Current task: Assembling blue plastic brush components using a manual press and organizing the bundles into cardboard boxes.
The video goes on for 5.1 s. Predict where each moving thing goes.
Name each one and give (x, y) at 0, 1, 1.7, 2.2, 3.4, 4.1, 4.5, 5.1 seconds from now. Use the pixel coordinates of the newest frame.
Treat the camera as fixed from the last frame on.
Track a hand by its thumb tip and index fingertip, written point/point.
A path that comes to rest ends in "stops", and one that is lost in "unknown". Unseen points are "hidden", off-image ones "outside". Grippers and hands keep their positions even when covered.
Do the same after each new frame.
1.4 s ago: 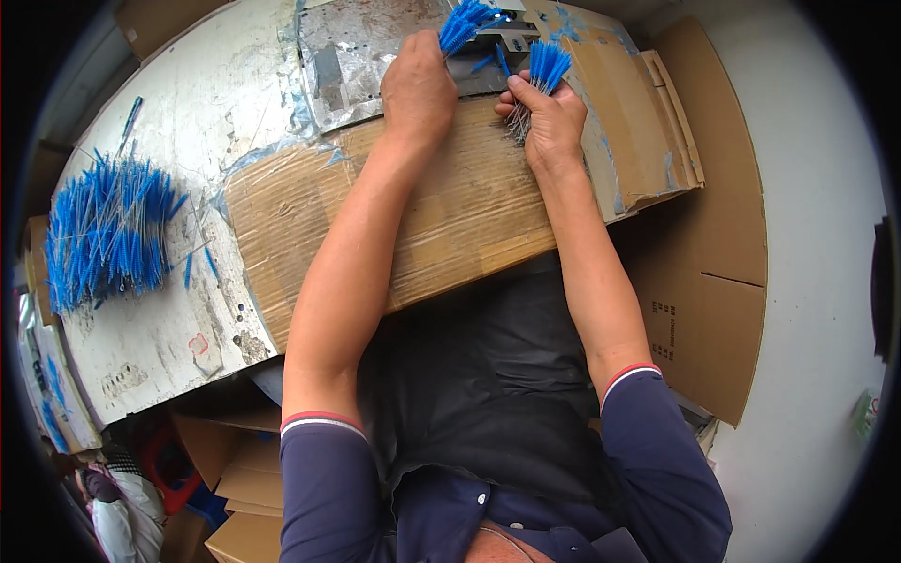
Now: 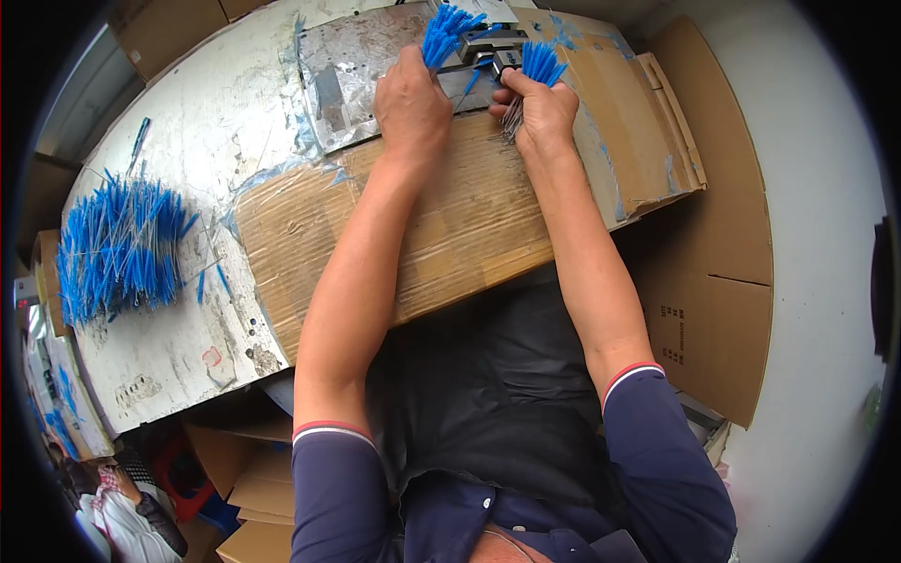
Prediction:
bundle of blue wire-stem brushes: (445, 38) (417, 39) (396, 109) (413, 110) (426, 83) (431, 74) (415, 62) (411, 47)
bundle of blue wire-stem brushes: (536, 79) (563, 81) (542, 69) (531, 71) (509, 66) (518, 65) (519, 65) (525, 63)
left hand: (428, 70)/(424, 62) (412, 71)/(410, 64) (412, 123)/(392, 132) (413, 130)/(396, 127) (449, 105)/(441, 119) (451, 102)/(442, 107) (433, 84)/(424, 97) (430, 70)/(418, 86)
right hand: (510, 71)/(516, 72) (541, 64)/(536, 78) (525, 58)/(515, 68) (515, 63)/(507, 72) (481, 69)/(483, 81) (486, 69)/(487, 79) stops

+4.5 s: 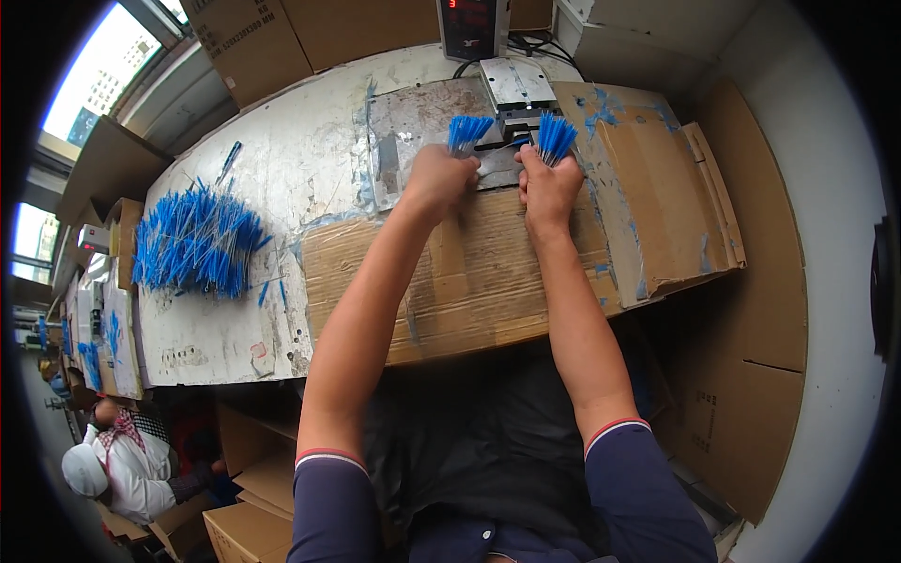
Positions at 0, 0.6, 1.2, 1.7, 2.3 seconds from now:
bundle of blue wire-stem brushes: (463, 138) (459, 125) (450, 158) (499, 153) (439, 123)
left hand: (478, 159)/(469, 171) (475, 146)/(464, 160) (464, 180)/(456, 193) (502, 176)/(505, 179) (451, 148)/(448, 146)
right hand: (525, 148)/(526, 156) (527, 145)/(530, 155) (541, 139)/(540, 152) (523, 141)/(527, 144) (521, 140)/(519, 134)

